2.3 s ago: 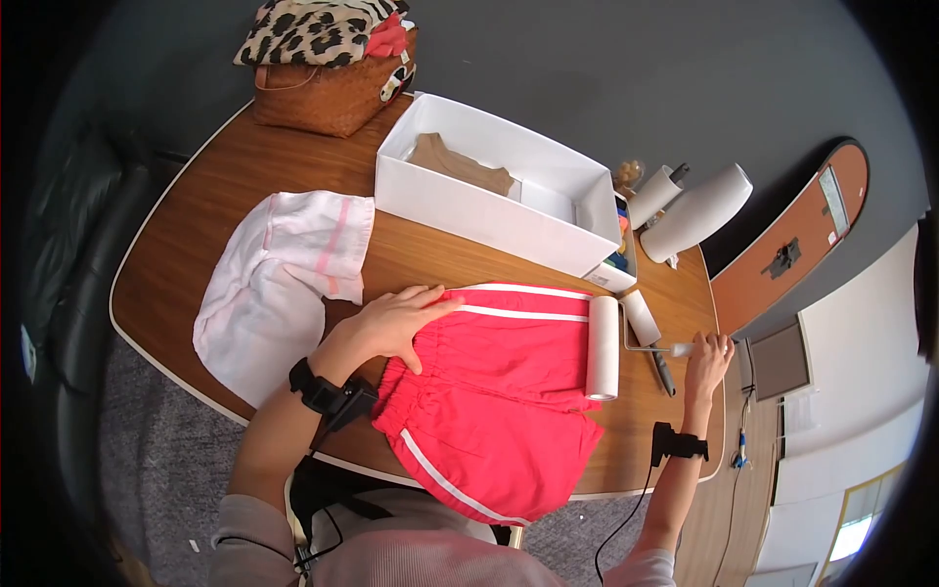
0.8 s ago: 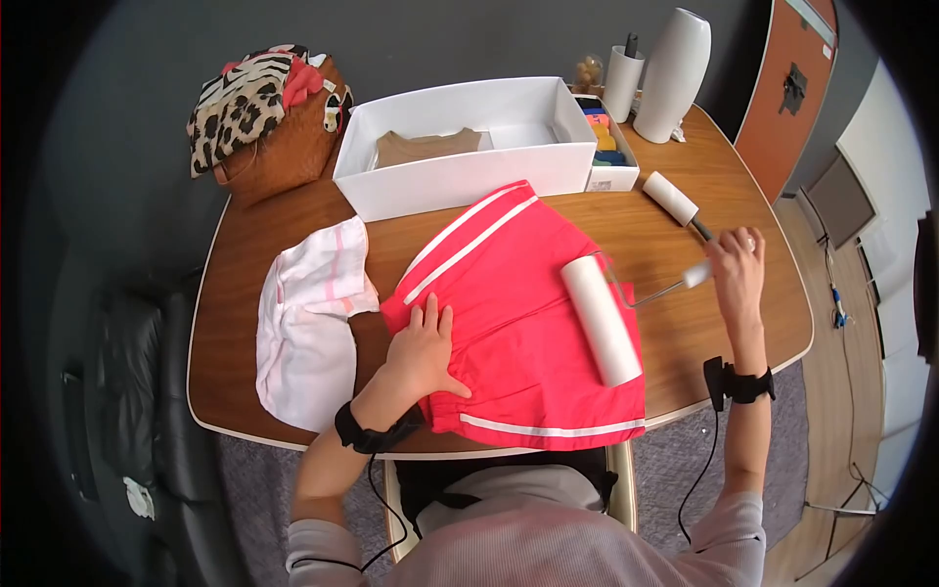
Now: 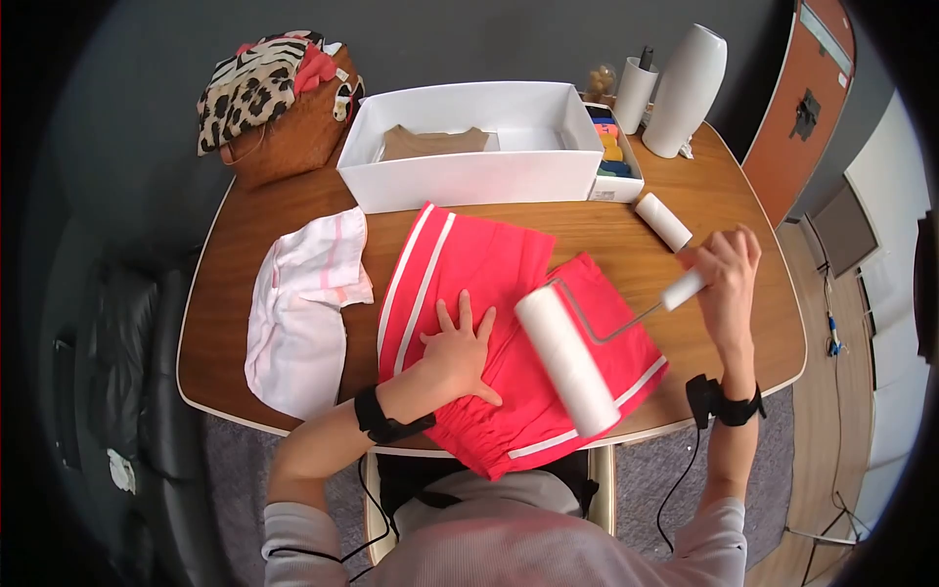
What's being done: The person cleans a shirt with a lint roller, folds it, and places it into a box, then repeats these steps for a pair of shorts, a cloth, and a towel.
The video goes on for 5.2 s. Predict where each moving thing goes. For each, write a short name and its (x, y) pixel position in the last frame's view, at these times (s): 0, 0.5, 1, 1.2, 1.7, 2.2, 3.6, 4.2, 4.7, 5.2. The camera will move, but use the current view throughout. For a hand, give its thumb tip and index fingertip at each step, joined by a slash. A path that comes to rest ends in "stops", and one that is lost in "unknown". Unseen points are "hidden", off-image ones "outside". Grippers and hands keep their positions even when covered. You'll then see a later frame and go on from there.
large lint roller with white handle: (568, 360) (592, 337) (677, 292) (648, 272) (568, 285) (662, 251) (520, 305) (653, 285) (554, 278) (653, 275)
left hand: (494, 407)/(487, 309) (510, 405)/(474, 308) (508, 398)/(479, 298) (509, 377)/(508, 276) (514, 376)/(509, 283) (525, 381)/(522, 293) (510, 349)/(496, 278) (511, 349)/(491, 283) unknown
right hand: (703, 267)/(695, 256) (697, 243)/(693, 237) (780, 241)/(777, 236) (772, 224)/(768, 216) (677, 206)/(674, 199) (761, 206)/(762, 203) (624, 186)/(631, 211) (704, 181)/(712, 205) (611, 152)/(616, 169) (675, 171)/(679, 188)

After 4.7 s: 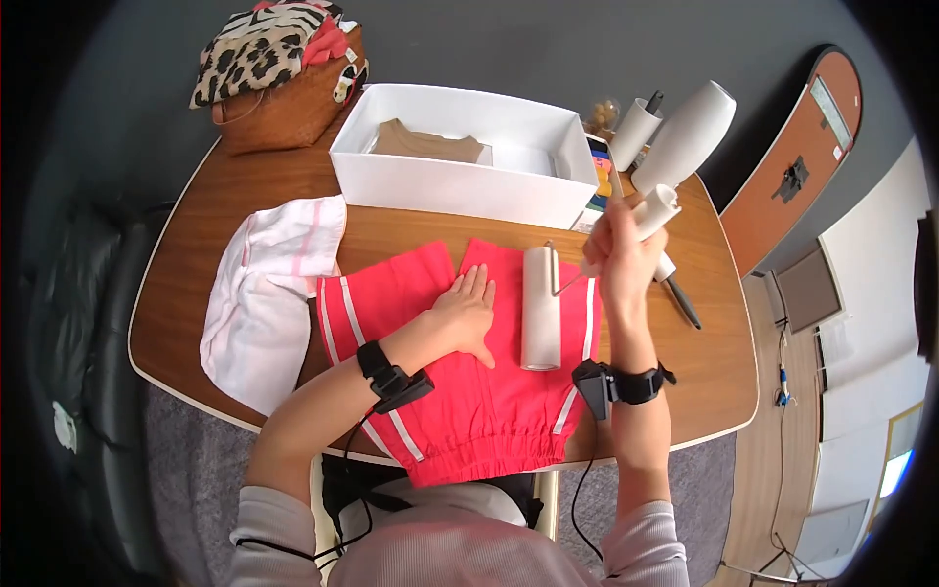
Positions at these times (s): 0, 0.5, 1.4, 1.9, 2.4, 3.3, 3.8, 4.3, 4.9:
red shorts with white stripes: (470, 363) (470, 361) (470, 347) (472, 348) (474, 348) (472, 349) (476, 350) (483, 347) (484, 335)
large lint roller with white handle: (541, 307) (630, 316) (582, 353) (607, 333) (568, 338) (508, 388) (590, 335) (620, 349) (516, 395)
right hand: (619, 195)/(621, 213) (670, 221)/(670, 237) (609, 281)/(618, 296) (710, 275)/(708, 304) (598, 249)/(604, 269) (563, 338)/(579, 351) (578, 312)/(595, 316) (675, 319)/(677, 338) (562, 362)/(573, 370)

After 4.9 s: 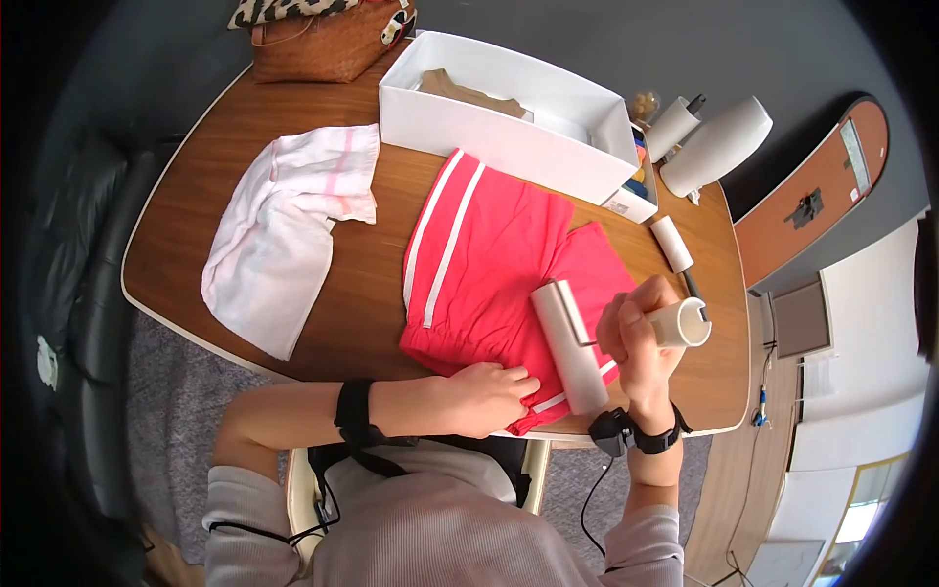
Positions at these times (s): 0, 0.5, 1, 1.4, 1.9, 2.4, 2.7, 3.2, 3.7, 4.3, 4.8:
red shorts with white stripes: (516, 291) (523, 289) (516, 286) (512, 286) (514, 331) (526, 330) (530, 328) (553, 326) (545, 331) (540, 332) (521, 342)
large lint roller with white handle: (569, 346) (665, 302) (548, 319) (627, 267) (613, 298) (596, 278) (637, 258) (479, 247) (590, 183) (638, 217) (541, 255)
left hand: (493, 421)/(520, 410) (505, 412)/(524, 402) (510, 383)/(503, 303) (509, 394)/(502, 306) (428, 396)/(504, 326) (452, 380)/(526, 319) (462, 350)/(486, 293) (450, 288)/(434, 249) (448, 300)/(424, 256) (449, 294)/(424, 258) (441, 238)/(434, 233)
right hand: (620, 317)/(629, 326) (671, 274)/(678, 282) (528, 393)/(561, 383) (601, 286)/(615, 290) (685, 305)/(685, 317) (596, 233)/(612, 250) (633, 259)/(638, 264) (444, 256)/(472, 237) (572, 188)/(587, 186) (636, 179)/(646, 189) (553, 191)/(554, 203)

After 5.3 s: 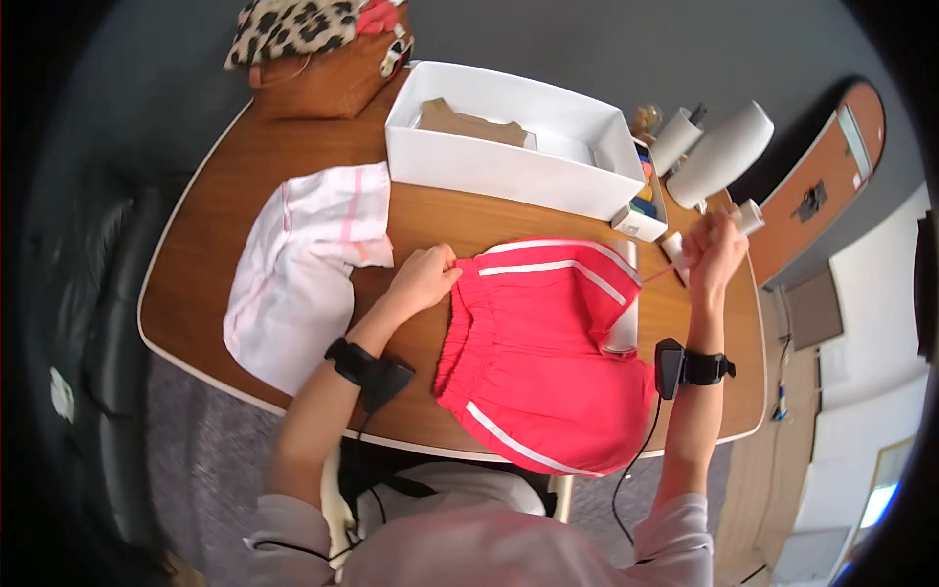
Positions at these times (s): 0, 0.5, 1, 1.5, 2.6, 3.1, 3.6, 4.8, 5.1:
red shorts with white stripes: (540, 355) (540, 347) (549, 345) (545, 347) (526, 346) (518, 340) (516, 335) stops
large lint roller with white handle: (624, 308) (720, 301) (716, 321) (710, 341) (667, 316) (656, 331) (631, 338) (667, 327) (588, 367)
left hand: (458, 269)/(446, 267) (532, 288)/(530, 259) (544, 357)/(608, 347) (546, 372)/(545, 300) (572, 403)/(575, 313) (512, 406)/(572, 330) (513, 409)/(571, 332) unknown
right hand: (721, 208)/(720, 221) (845, 287)/(830, 307) unknown

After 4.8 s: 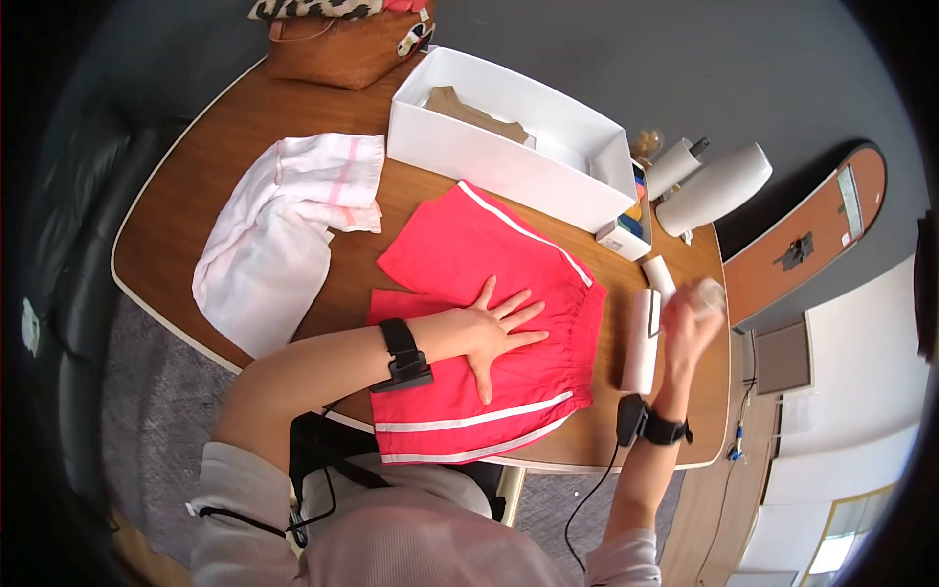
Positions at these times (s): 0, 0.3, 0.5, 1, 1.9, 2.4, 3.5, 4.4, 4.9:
red shorts with white stripes: (490, 328) (492, 328) (489, 328) (495, 332) (506, 339) (507, 345) (517, 347) (519, 345) (530, 338)
large lint roller with white handle: (641, 340) (559, 364) (579, 365) (585, 367) (642, 355) (569, 310) (548, 339) (684, 372) (570, 391)
right hand: (685, 284)/(682, 296) (681, 305)/(681, 322) (634, 307)/(636, 308) (688, 308)/(685, 322) (700, 302)/(696, 310) (610, 243)/(612, 251) (599, 285)/(601, 287) (684, 334)/(692, 324) (606, 326)/(604, 348)

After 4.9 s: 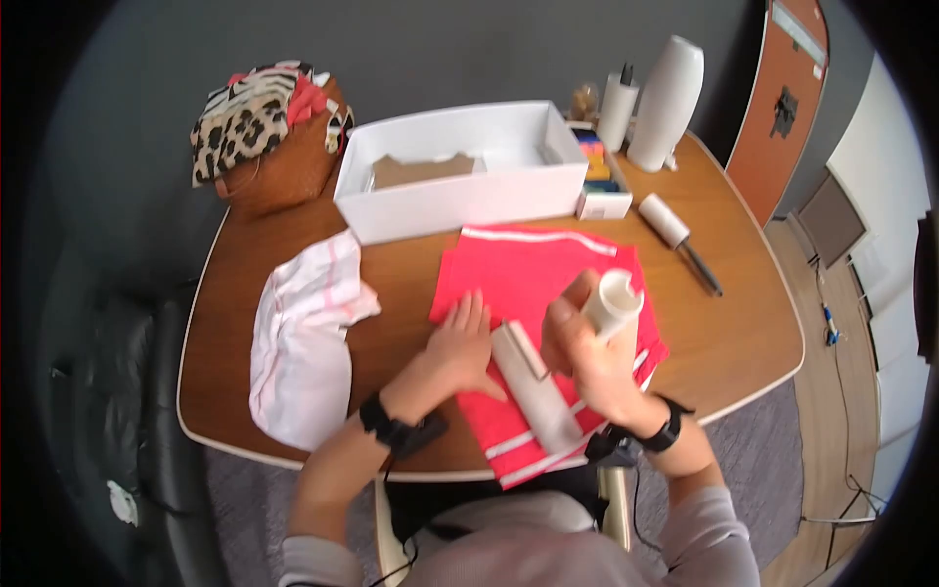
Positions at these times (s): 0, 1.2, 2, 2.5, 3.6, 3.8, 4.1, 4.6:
large lint roller with white handle: (537, 387) (659, 322) (491, 283) (563, 253) (611, 256) (645, 250) (686, 231) (687, 181)
left hand: (488, 394)/(477, 299) (480, 422)/(477, 336) (474, 361)/(459, 287) (474, 362)/(462, 284) (459, 356)/(458, 268) (461, 357)/(459, 268) unknown
right hand: (547, 315)/(556, 335) (681, 217)/(681, 237) (475, 164)/(488, 184) (552, 159)/(560, 171) (613, 177)/(615, 187) (705, 163)/(702, 177) (811, 195)/(797, 203) (771, 178)/(763, 183)

